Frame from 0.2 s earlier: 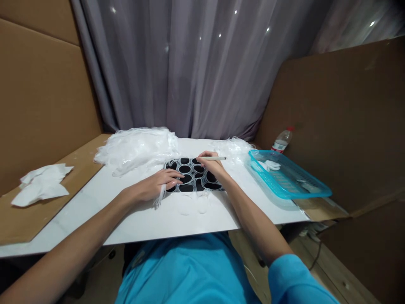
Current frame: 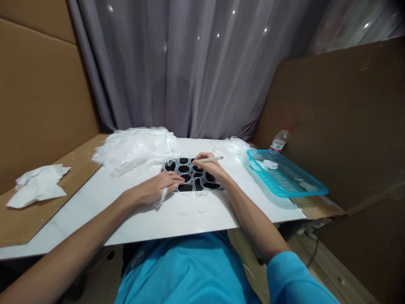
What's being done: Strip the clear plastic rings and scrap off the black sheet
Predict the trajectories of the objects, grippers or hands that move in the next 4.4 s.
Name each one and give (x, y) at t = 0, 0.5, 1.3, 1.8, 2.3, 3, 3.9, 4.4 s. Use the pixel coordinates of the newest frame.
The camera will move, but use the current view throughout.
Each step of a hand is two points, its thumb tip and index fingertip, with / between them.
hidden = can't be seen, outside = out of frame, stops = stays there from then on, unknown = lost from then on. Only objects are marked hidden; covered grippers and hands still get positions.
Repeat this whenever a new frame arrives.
white pen-shaped craft tool: (208, 160) (202, 170) (196, 176) (194, 178) (193, 179) (194, 175) stops
left hand: (178, 184)/(187, 182) (179, 187)/(186, 188) (181, 185)/(184, 189) (178, 183)/(178, 189) stops
right hand: (193, 163)/(195, 163) (191, 182)/(192, 180) (189, 182)/(190, 182) (187, 179)/(185, 180) stops

